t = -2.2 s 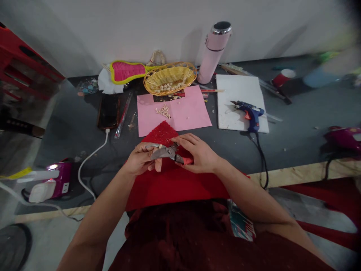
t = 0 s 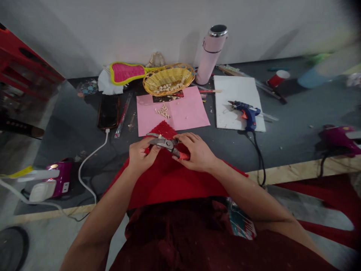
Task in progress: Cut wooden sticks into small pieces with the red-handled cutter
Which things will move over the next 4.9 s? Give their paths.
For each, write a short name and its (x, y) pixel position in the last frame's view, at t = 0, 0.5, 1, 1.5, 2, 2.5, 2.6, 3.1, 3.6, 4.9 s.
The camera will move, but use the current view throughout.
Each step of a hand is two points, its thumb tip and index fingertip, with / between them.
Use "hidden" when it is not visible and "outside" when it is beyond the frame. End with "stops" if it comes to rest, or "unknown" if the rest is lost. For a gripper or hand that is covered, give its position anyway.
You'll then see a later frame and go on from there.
short thin wooden stick: (160, 137) (160, 141) (159, 140) (159, 139) (159, 140) (159, 137) (158, 138) (160, 142) (160, 146) (160, 142)
left hand: (159, 144)/(162, 144) (160, 149)/(163, 156) (161, 147)/(163, 154) (155, 145)/(161, 148) (160, 146)/(162, 151) (159, 144)/(162, 146) (158, 144)/(162, 148) (162, 149)/(164, 154) (159, 151)/(161, 159) (161, 149)/(164, 153)

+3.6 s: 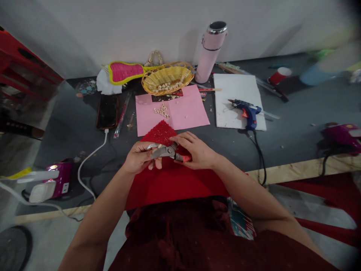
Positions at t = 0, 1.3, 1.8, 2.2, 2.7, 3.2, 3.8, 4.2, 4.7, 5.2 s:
red-handled metal cutter: (173, 154) (173, 150) (172, 150) (171, 149) (172, 146) (172, 147) (172, 146) (172, 146) (172, 147) (173, 150)
short thin wooden stick: (159, 146) (159, 142) (157, 140) (157, 138) (158, 136) (157, 138) (157, 137) (157, 137) (157, 139) (159, 142)
left hand: (158, 151)/(159, 159) (160, 149)/(163, 153) (159, 147)/(161, 154) (157, 144)/(162, 151) (160, 143)/(162, 144) (157, 143)/(161, 149) (158, 143)/(162, 146) (158, 143)/(162, 146) (160, 145)/(163, 152) (161, 149)/(163, 157)
right hand: (178, 161)/(169, 140) (176, 159)/(171, 137) (177, 158)/(171, 141) (173, 161)/(170, 144) (173, 158)/(172, 137) (176, 156)/(178, 148) (178, 152)/(182, 154) (178, 153)/(181, 154) (178, 154)/(180, 154) (176, 158)/(171, 136)

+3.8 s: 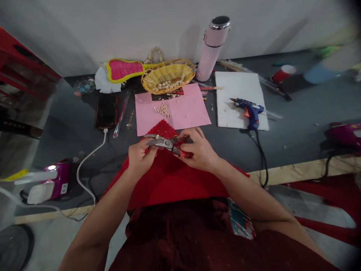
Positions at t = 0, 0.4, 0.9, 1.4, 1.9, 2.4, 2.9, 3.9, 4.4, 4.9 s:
left hand: (158, 143)/(162, 146) (158, 143)/(162, 146) (160, 146)/(163, 153) (161, 150)/(163, 158) (160, 150)/(164, 154) (159, 143)/(162, 145) (159, 143)/(162, 144) (158, 146)/(163, 152) (161, 151)/(163, 156) (161, 148)/(163, 150)
right hand: (179, 153)/(183, 155) (178, 153)/(181, 155) (178, 155)/(181, 155) (177, 159)/(172, 136) (179, 160)/(172, 141) (178, 155)/(176, 146) (179, 154)/(174, 148) (177, 155)/(181, 156) (178, 161)/(178, 159) (178, 159)/(180, 159)

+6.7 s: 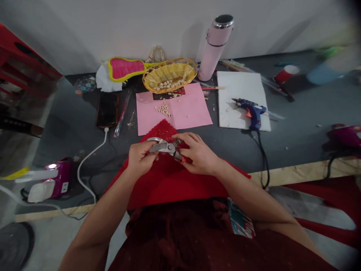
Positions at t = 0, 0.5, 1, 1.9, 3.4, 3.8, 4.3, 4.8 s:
short thin wooden stick: (160, 142) (161, 142) (160, 139) (161, 141) (161, 138) (160, 140) (160, 140) (154, 136)
left hand: (159, 148)/(162, 156) (161, 148)/(163, 154) (161, 145)/(164, 150) (162, 146)/(165, 153) (161, 144)/(163, 144) (156, 147)/(162, 150) (157, 147)/(161, 150) (156, 138)/(158, 142)

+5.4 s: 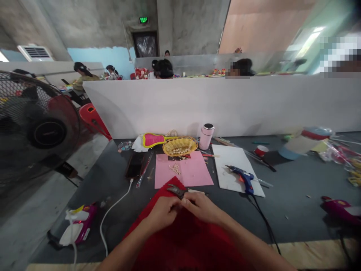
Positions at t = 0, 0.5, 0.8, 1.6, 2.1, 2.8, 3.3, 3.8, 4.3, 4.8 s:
red-handled metal cutter: (182, 194) (178, 187) stops
short thin wooden stick: hidden hidden hidden (161, 204) (162, 207) (165, 203) (173, 195) stops
left hand: (179, 206)/(180, 214) (184, 214)/(189, 228) (186, 216)/(184, 230) (168, 203)/(171, 202) (170, 205)/(173, 203) (168, 203)/(173, 201) (175, 197)/(177, 200) (178, 197)/(178, 204) (178, 197)/(178, 206) (176, 198)/(176, 208)
right hand: (182, 199)/(188, 209) (185, 208)/(190, 226) (192, 198)/(194, 218) (181, 169)/(178, 170) (195, 171)/(190, 169) (194, 174)/(191, 175) (180, 195)/(177, 194) stops

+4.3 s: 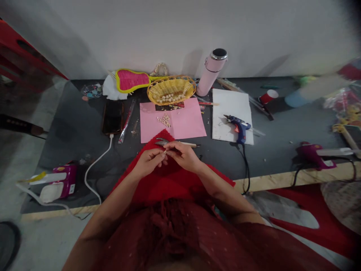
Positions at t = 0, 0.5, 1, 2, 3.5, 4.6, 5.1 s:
red-handled metal cutter: (165, 143) (165, 143) (165, 143) (165, 143) (165, 143) (178, 153) (182, 144)
short thin wooden stick: (165, 152) (163, 153) (164, 153) (165, 152) (159, 149) (150, 143) (151, 141)
left hand: (166, 153)/(166, 160) (164, 154)/(164, 163) (164, 154)/(164, 162) (164, 155)/(166, 151) (158, 151)/(159, 152) (151, 145)/(150, 148) (151, 144)/(151, 146)
right hand: (168, 152)/(163, 148) (168, 154)/(163, 151) (168, 153)/(163, 153) (169, 149)/(169, 153) (174, 141)/(172, 143) (183, 154)/(183, 153) (180, 157)/(175, 148)

